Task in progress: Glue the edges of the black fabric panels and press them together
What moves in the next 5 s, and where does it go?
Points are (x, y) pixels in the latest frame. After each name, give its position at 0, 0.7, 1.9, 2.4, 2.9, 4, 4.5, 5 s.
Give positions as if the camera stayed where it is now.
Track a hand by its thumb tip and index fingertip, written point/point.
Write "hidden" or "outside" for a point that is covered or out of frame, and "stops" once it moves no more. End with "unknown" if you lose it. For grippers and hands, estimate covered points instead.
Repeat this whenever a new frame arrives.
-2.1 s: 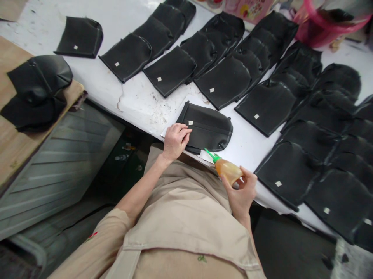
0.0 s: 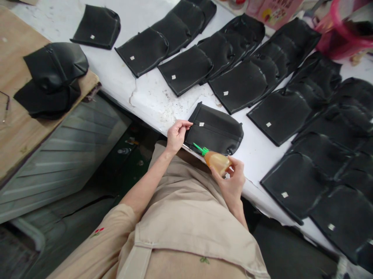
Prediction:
glue bottle with green nozzle: (216, 161) (209, 159) (228, 169) (264, 176) (260, 164) stops
black fabric panel: (214, 130) (214, 130) (214, 130) (215, 131) (215, 131) (172, 55) (161, 79) (163, 81)
left hand: (185, 126)/(192, 125) (184, 125)/(190, 124) (186, 125)/(191, 124) (192, 125)/(194, 123) (193, 118)/(192, 121) (139, 51)/(132, 59) (142, 85)/(134, 87) (139, 94)/(139, 94)
right hand: (212, 167)/(226, 157) (205, 163)/(219, 153) (223, 174)/(240, 165) (274, 179)/(264, 167) (269, 166)/(261, 157) (270, 165)/(261, 156) (268, 164)/(260, 155) (262, 162)/(259, 155)

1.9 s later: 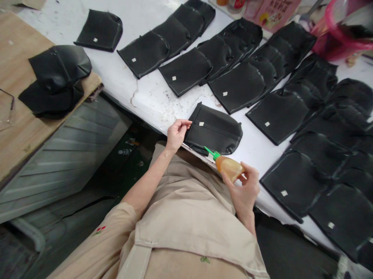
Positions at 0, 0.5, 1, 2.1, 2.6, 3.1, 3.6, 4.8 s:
glue bottle with green nozzle: (228, 167) (264, 174) (260, 163) (260, 162) (259, 161) (258, 161) hidden (255, 160)
black fabric panel: (213, 129) (215, 130) (215, 131) (173, 57) (162, 80) (163, 82) stops
left hand: (186, 125)/(191, 124) (192, 125)/(194, 123) (193, 118)/(192, 121) (141, 53)/(134, 60) (143, 85)/(136, 88) (140, 95)/(140, 95) (88, 75)/(76, 68) unknown
right hand: (222, 173)/(240, 164) (273, 177)/(263, 165) (268, 164)/(260, 156) (269, 163)/(260, 155) (267, 162)/(259, 154) (261, 161)/(258, 154) unknown

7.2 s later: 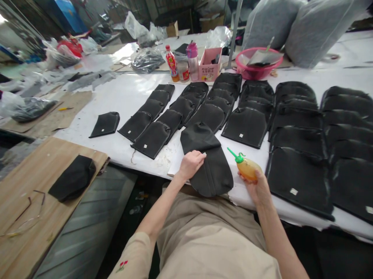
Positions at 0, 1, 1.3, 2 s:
left hand: (201, 156)/(204, 154) (196, 147)/(198, 148) (187, 144)/(188, 144) (195, 147)/(197, 148)

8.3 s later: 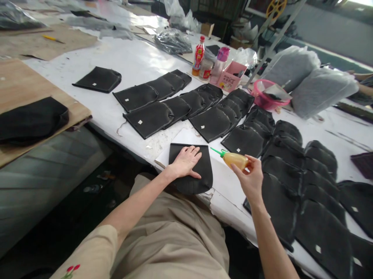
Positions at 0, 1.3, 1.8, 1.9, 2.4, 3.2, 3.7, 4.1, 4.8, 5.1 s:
glue bottle with green nozzle: (234, 160) (228, 154) (228, 157) (229, 158) (230, 163) (233, 172) (236, 180) (236, 185) (238, 193) (238, 199)
left hand: (200, 177)/(201, 154) (201, 177)/(202, 154) (201, 177)/(201, 153) (201, 177)/(201, 153) (200, 177)/(201, 153) (200, 176)/(201, 153) (200, 176)/(201, 153) (205, 179)/(199, 159) (206, 188)/(203, 159) (205, 188)/(202, 159)
right hand: (231, 164)/(244, 157) (224, 156)/(233, 149) (224, 157)/(234, 151) (224, 159)/(234, 152) (226, 164)/(236, 156) (228, 173)/(239, 164) (232, 183)/(242, 172) (232, 187)/(242, 176) (233, 196)/(243, 184) (234, 203)/(245, 191)

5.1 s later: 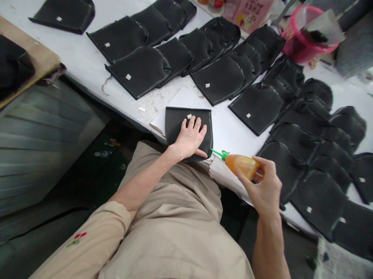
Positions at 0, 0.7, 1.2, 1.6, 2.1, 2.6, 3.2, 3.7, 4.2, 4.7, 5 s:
glue bottle with green nozzle: (241, 166) (241, 170) (241, 165) (242, 162) (240, 161) (249, 166) (243, 167) (243, 167) (237, 169) stops
black fabric panel: (189, 133) (189, 133) (189, 133) (189, 133) (189, 133) (194, 127) stops
left hand: (206, 155)/(205, 125) (203, 150)/(206, 125) (204, 147)/(207, 123) (205, 145)/(207, 122) unknown
right hand: (235, 169)/(250, 158) (235, 173)/(251, 162) (238, 169)/(252, 159) (239, 166)/(251, 155) (237, 165)/(250, 154) (245, 169)/(263, 160) (236, 171)/(254, 161) (237, 171)/(255, 162) (233, 173)/(250, 165) stops

